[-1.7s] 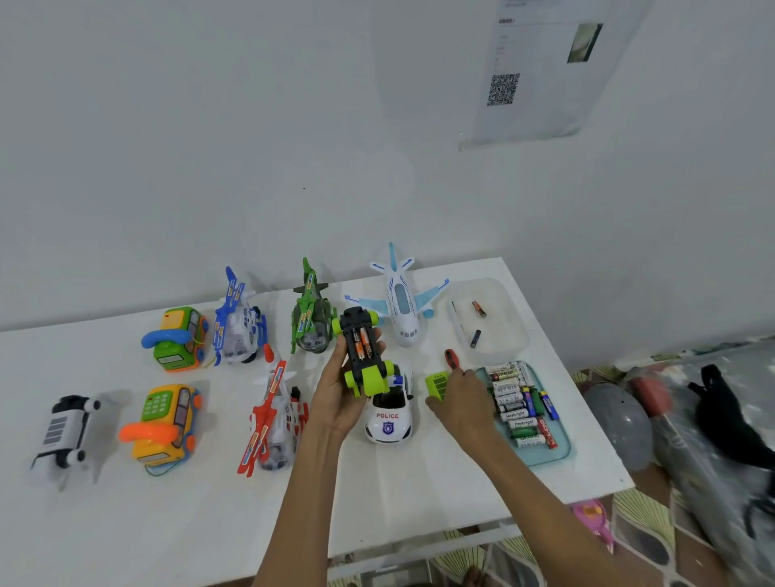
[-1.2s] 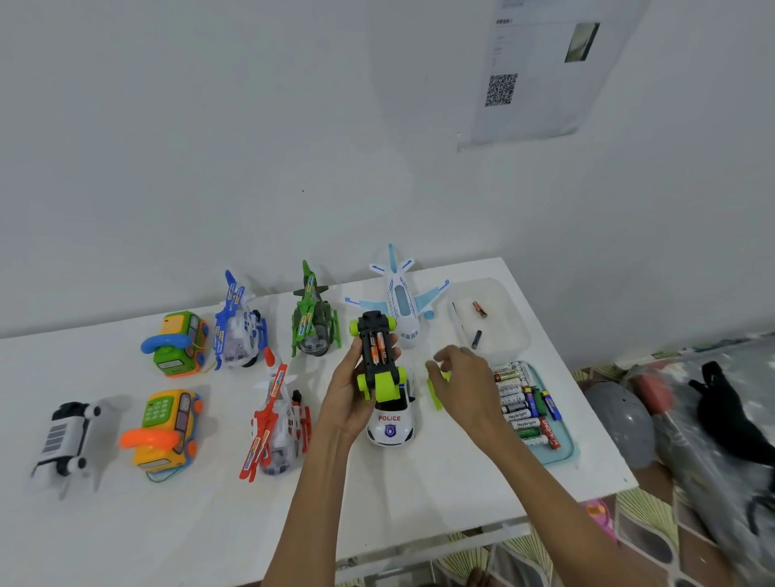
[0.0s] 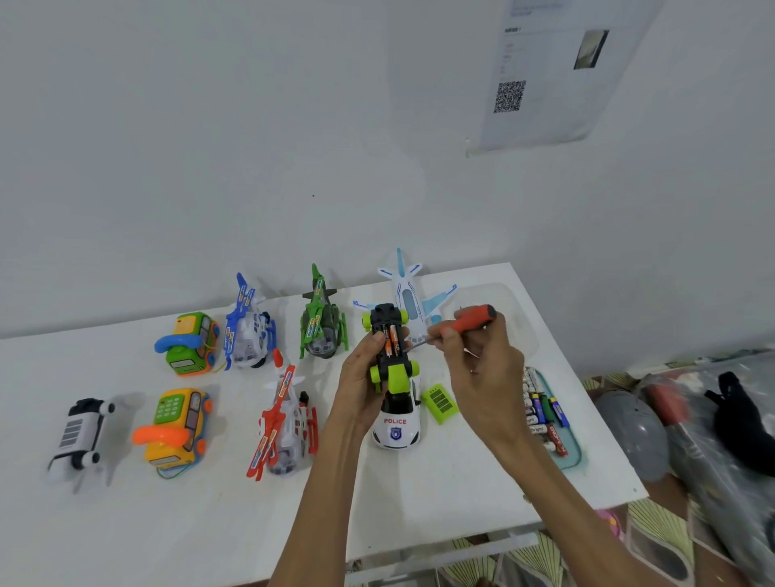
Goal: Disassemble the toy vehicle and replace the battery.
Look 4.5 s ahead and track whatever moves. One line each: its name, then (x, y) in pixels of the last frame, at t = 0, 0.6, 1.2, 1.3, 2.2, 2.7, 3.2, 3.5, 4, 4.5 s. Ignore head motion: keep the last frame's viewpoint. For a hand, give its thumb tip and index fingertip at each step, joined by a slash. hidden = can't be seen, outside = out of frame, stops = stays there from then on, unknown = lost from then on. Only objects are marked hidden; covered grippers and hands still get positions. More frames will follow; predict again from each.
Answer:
lime green and black toy vehicle: (390, 350) (394, 347) (412, 371) (415, 373) (408, 356) (402, 356) (397, 358) (398, 362) (406, 362) (405, 362)
red-handled screwdriver: (458, 324) (454, 330) (448, 297) (449, 286) (440, 332) (436, 384) (473, 367) (462, 378) (478, 401) (478, 401)
orange and black battery: (395, 340) (397, 338) (419, 365) (421, 365) (412, 344) (409, 341) (400, 345) (401, 349) (410, 349) hidden
orange and black battery: (387, 343) (390, 340) (411, 366) (414, 368) (406, 347) (403, 345) (393, 348) (395, 353) (404, 352) hidden
left hand: (382, 335)/(397, 327) (386, 335)/(405, 329) (409, 357)/(422, 349) (412, 357)/(426, 351) (401, 344)/(419, 340) (398, 342)/(418, 340) (391, 347)/(413, 343) (392, 349)/(410, 346) (401, 350)/(419, 347) (404, 350)/(418, 348)
right hand: (448, 329)/(456, 323) (448, 334)/(455, 323) (442, 304)/(448, 292) (443, 292)/(447, 284) (433, 337)/(439, 326) (431, 384)/(421, 371) (467, 365)/(479, 365) (460, 381)/(473, 378) (422, 339)/(414, 323) (409, 341)/(403, 336)

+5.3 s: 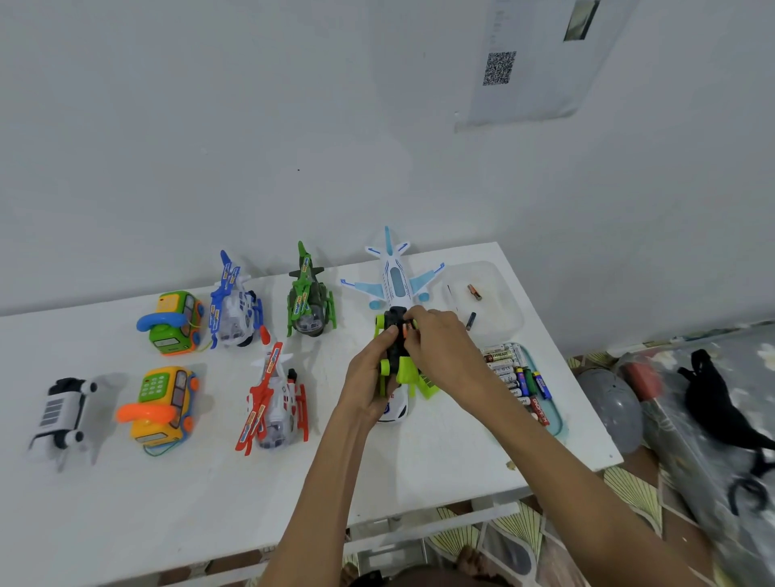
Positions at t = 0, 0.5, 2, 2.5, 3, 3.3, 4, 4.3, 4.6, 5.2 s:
lime green and black toy vehicle: (397, 346) (401, 353) (430, 349) (426, 349) (424, 346) (424, 332) (414, 322) (421, 321) (421, 323) (409, 329)
dark blue battery: (470, 321) (470, 321) (470, 321) (470, 321) (470, 321) (470, 321) (454, 290) (432, 296) (425, 310) (413, 318)
left hand: (404, 328)/(409, 335) (398, 341)/(408, 341) (424, 338)/(438, 337) (420, 336)/(431, 335) (416, 332)/(430, 332) (417, 318)/(429, 319) (408, 311)/(422, 310) (415, 306)/(427, 306) (414, 307)/(427, 305) (399, 317)/(417, 314)
right hand: (410, 325)/(408, 319) (406, 328)/(411, 328) (500, 370)/(509, 380) (506, 377)/(518, 385) (515, 353)/(516, 358) (490, 309)/(486, 310) (459, 291)/(455, 282) (432, 296)/(434, 285) (423, 302)/(423, 299) (471, 298)/(462, 297)

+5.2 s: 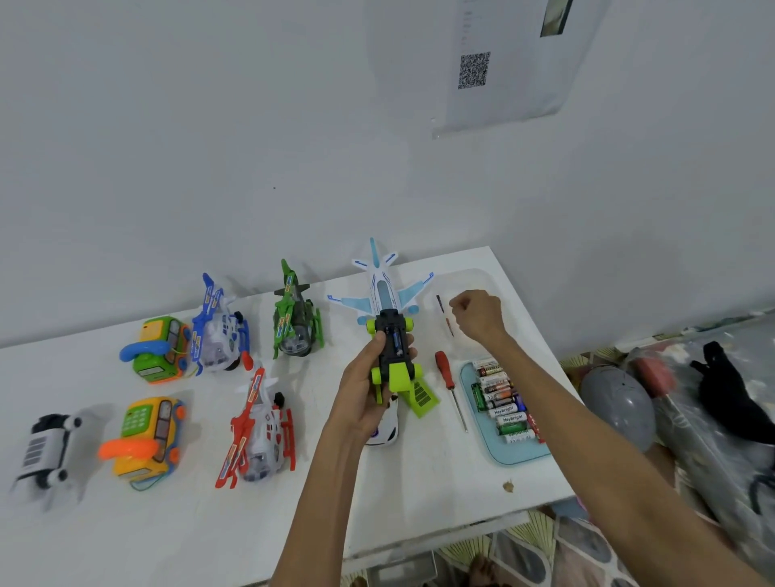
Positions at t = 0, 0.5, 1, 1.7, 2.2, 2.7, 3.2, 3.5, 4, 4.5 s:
lime green and black toy vehicle: (392, 350) (382, 337) (401, 327) (414, 324) (418, 337) (379, 340) (385, 340) (398, 339) (401, 344) (410, 345)
lime green battery cover: (420, 396) (420, 396) (420, 396) (420, 396) (420, 396) (414, 391) (413, 310) (404, 327) (398, 333) (407, 335)
dark blue battery: (396, 339) (385, 324) (405, 315) (414, 320) (422, 323) (382, 329) (388, 330) hidden hidden hidden
dark blue battery: hidden hidden (459, 295) (414, 323) (414, 323) (373, 328) (381, 333) hidden hidden hidden
left hand: (381, 338)/(401, 333) (370, 323)/(391, 319) (391, 313)/(412, 310) (408, 314)/(426, 312) (405, 325)/(424, 323) (380, 332)/(386, 318) (367, 330)/(393, 328) (381, 330)/(404, 325) (394, 329)/(410, 329) (403, 327)/(412, 325)
right hand: (461, 309)/(453, 307) (446, 311)/(439, 297) (458, 302)/(458, 289) (418, 332)/(416, 322) (409, 335)/(429, 325) (407, 400)/(423, 380) (408, 317)/(425, 304) (389, 333)/(413, 314) (400, 334)/(404, 334) (413, 333)/(418, 325)

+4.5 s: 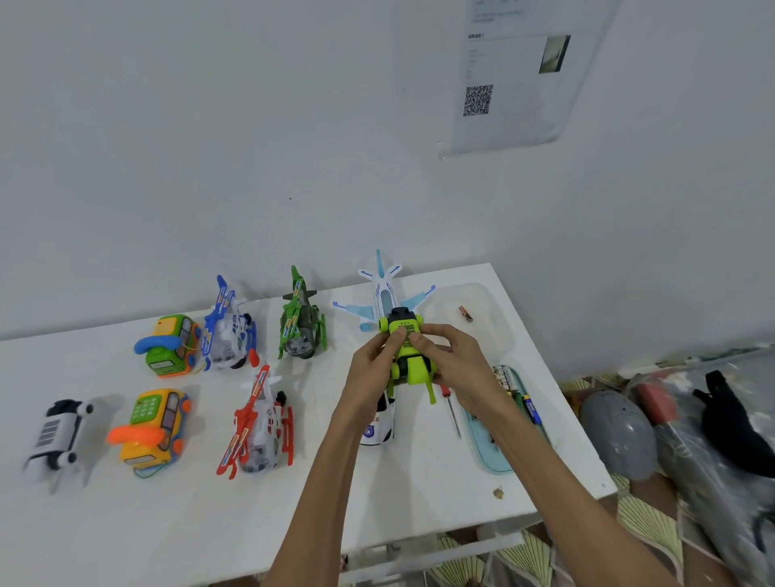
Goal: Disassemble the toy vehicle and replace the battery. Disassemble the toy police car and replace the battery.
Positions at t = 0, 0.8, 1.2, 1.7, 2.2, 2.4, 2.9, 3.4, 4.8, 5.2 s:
lime green and black toy vehicle: (408, 349) (403, 348) (199, 317) (68, 327) (102, 350) stops
lime green battery cover: (406, 338) (403, 338) (194, 306) (63, 320) (99, 343) stops
white and black toy vehicle: (57, 437) (57, 437) (57, 437) (57, 437) (57, 437) (57, 437) (57, 437) (53, 441) (391, 340) (391, 346)
white battery cover: (53, 432) (53, 432) (53, 432) (53, 432) (53, 432) (53, 432) (53, 432) (51, 434) (396, 331) (396, 338)
left hand: (402, 330)/(411, 329) (396, 335)/(403, 337) (181, 302)/(192, 302) (51, 316)/(69, 315) (82, 338)/(99, 342) (77, 338)/(93, 346) (63, 365)/(77, 366) (48, 424)/(58, 419) (377, 333)/(397, 331) (376, 341)/(390, 334)
right hand: (412, 336)/(416, 330) (406, 335)/(411, 326) (192, 303)/(208, 295) (54, 319)/(75, 313) (92, 341)/(110, 339) (89, 338)/(108, 340) (92, 359)/(109, 355) (46, 428)/(55, 425) (374, 342)/(396, 334) (374, 347)/(393, 339)

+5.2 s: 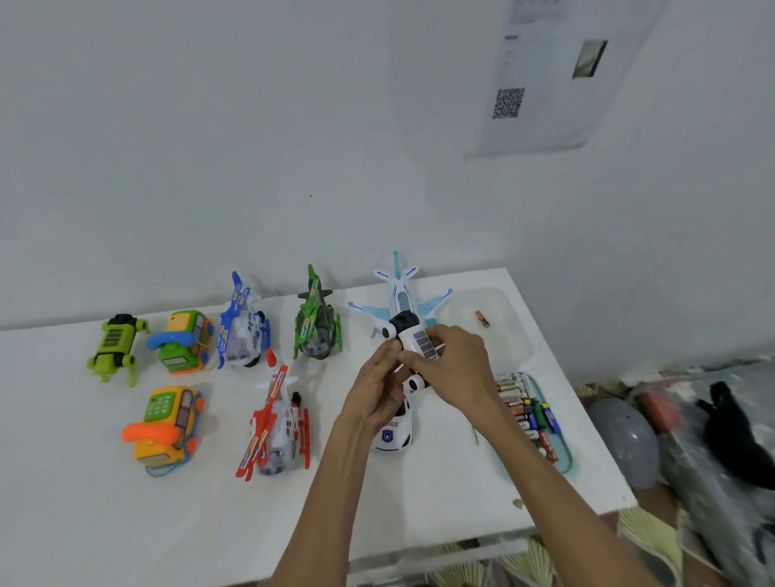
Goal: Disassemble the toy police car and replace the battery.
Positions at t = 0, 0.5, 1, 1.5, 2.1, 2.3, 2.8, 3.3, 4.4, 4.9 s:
red-handled screwdriver: (475, 433) (475, 433) (475, 433) (475, 433) (475, 433) (475, 433) (458, 400) (447, 379) (425, 296) (427, 314)
white and black toy vehicle: (414, 351) (416, 358) (420, 364) (418, 362) (406, 362) (382, 364) (380, 371) (382, 366) (398, 368) (389, 361)
white battery cover: (420, 343) (424, 350) (428, 354) (423, 350) (430, 350) (450, 358) (430, 391) stops
orange and black battery: hidden hidden hidden hidden (411, 352) (386, 353) (382, 361) (385, 357) (403, 361) (393, 352)
orange and black battery: hidden hidden hidden hidden (405, 356) (379, 356) (375, 363) (377, 359) (395, 364) (387, 354)
left hand: (399, 345)/(412, 338) (406, 356)/(415, 348) (408, 352)/(422, 350) (403, 347)/(423, 351) (387, 353)/(413, 357) (367, 347)/(396, 345) (364, 355)/(396, 352) (367, 352)/(392, 349) (391, 354)/(414, 353) (383, 345)/(408, 350)
right hand: (399, 351)/(417, 343) (405, 361)/(423, 348) (408, 360)/(427, 352) (404, 354)/(431, 359) (421, 349)/(423, 356) (428, 365)/(451, 352) (414, 396)/(439, 379) (453, 382)/(463, 383) (429, 283)/(436, 293) (435, 301)/(436, 308)

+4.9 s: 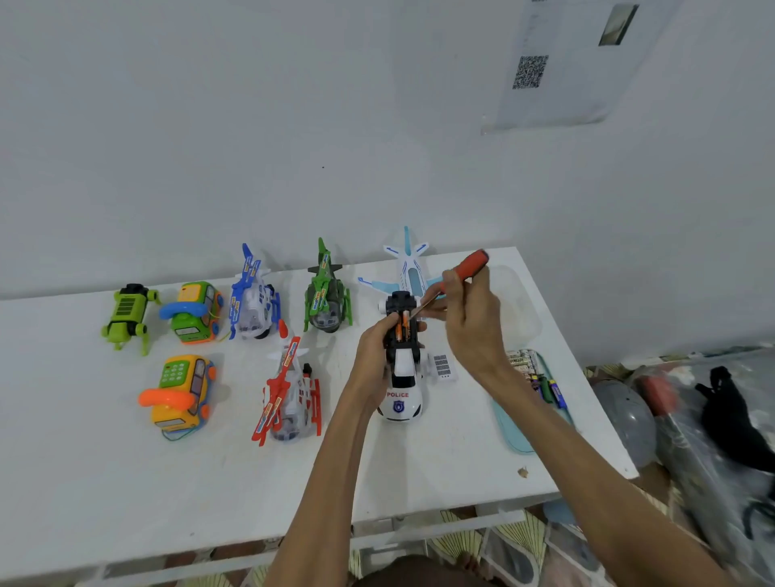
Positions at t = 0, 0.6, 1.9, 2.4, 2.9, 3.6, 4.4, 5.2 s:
red-handled screwdriver: (458, 275) (436, 312) (477, 317) (464, 343) (473, 380) stops
white and black toy vehicle: (402, 334) (401, 337) (405, 344) (397, 342) (401, 344) (412, 347) (419, 343) (439, 347)
orange and black battery: (400, 327) (398, 328) hidden hidden (396, 334) (411, 342) hidden hidden
left hand: (396, 318)/(421, 323) (394, 320)/(416, 331) (406, 326)/(422, 333) (393, 323)/(411, 326) (388, 326)/(415, 328) (400, 327)/(429, 335) (406, 328)/(425, 329) (428, 332)/(448, 336)
right hand: (452, 273)/(452, 281) (427, 306)/(429, 309) (473, 310)/(466, 312) (457, 348)/(473, 347) (435, 316)/(425, 314) (414, 327)/(421, 323) (428, 325)/(440, 348) (530, 383)/(530, 380)

